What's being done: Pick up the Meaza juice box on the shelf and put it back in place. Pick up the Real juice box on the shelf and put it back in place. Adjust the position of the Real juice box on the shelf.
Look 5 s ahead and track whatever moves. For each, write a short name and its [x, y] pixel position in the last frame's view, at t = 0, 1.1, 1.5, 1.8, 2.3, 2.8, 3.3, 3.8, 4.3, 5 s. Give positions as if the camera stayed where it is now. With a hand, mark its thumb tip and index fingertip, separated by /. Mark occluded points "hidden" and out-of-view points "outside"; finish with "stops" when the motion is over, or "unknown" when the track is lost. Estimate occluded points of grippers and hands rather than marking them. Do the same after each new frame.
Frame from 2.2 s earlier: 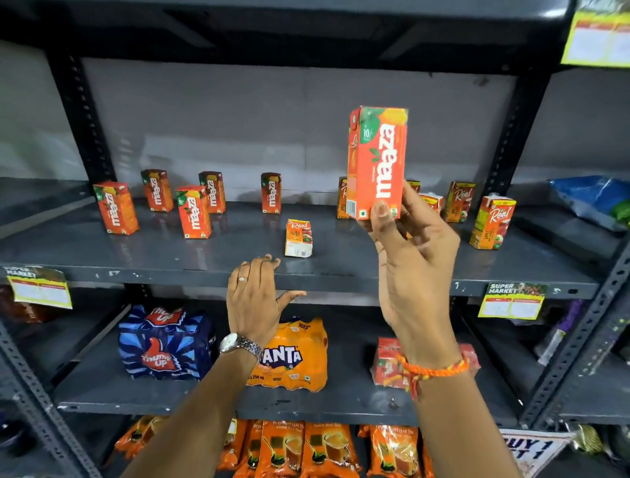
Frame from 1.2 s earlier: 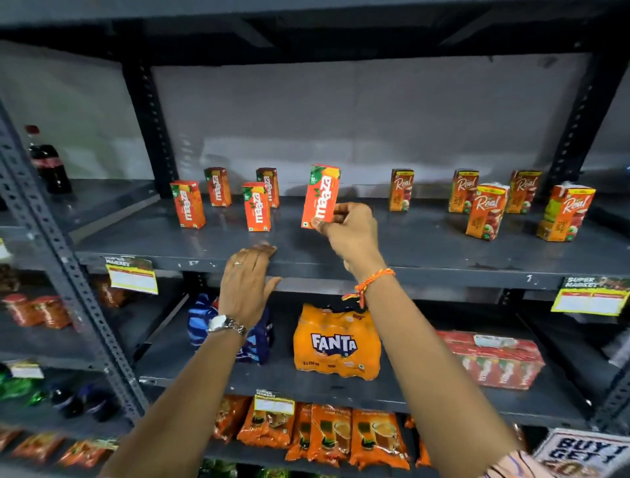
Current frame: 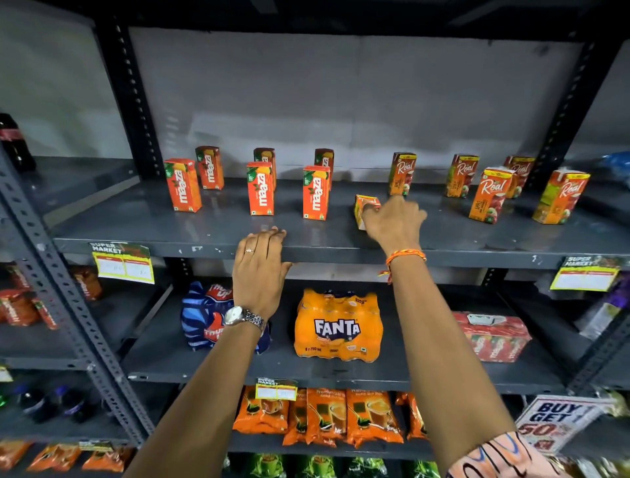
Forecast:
orange Real apple juice box: [491, 194] [491, 194] [491, 194] [491, 194] [491, 194] [489, 195] [476, 195] [488, 196] [490, 196] [496, 196]
orange Real apple juice box: [366, 210] [497, 147] outside [548, 166] [431, 194] [430, 199] [424, 193] stops
left hand: [289, 265]/[279, 235] [383, 272]/[370, 229] [397, 265]/[376, 237] [400, 262]/[378, 237] [397, 264]/[378, 238] [403, 229]/[385, 220] [422, 215]/[412, 207] [427, 215]/[409, 206] [426, 214]/[409, 207] [438, 279]/[398, 240]
right hand: [370, 201]/[388, 214] [486, 178]/[482, 167] [611, 195]/[602, 164] [518, 198]/[524, 178] [422, 216]/[430, 203] [491, 209]/[505, 196] [487, 213]/[488, 199] [500, 212]/[498, 207] [499, 210]/[500, 204] [563, 202]/[606, 193]

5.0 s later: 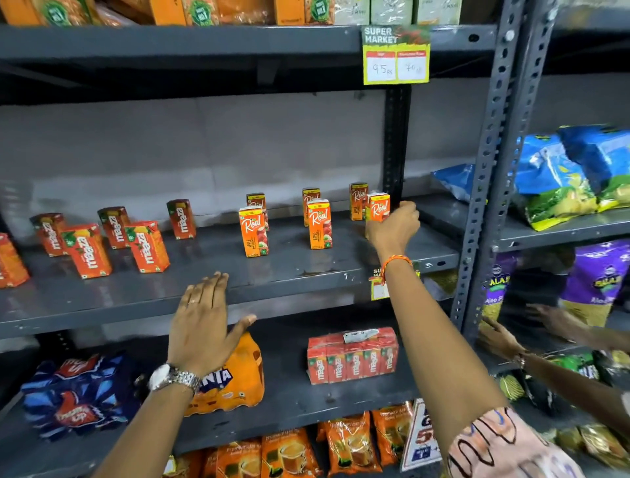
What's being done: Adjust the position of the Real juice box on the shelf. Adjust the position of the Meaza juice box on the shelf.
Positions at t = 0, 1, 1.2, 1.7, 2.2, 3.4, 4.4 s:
red Maaza juice box: [147, 246] [147, 246] [147, 246] [145, 245] [144, 244] [142, 244] [133, 244]
left hand: [251, 313]/[221, 280] [238, 315]/[228, 277] [175, 304]/[194, 291] [87, 274]/[70, 250] [86, 269]/[84, 253] [80, 273]/[72, 251] [18, 279]/outside
right hand: [367, 221]/[399, 209] [335, 231]/[384, 198] [256, 248]/[281, 211] [139, 265]/[158, 246] [153, 261]/[162, 252] [146, 263]/[167, 246] [151, 284]/[177, 289]

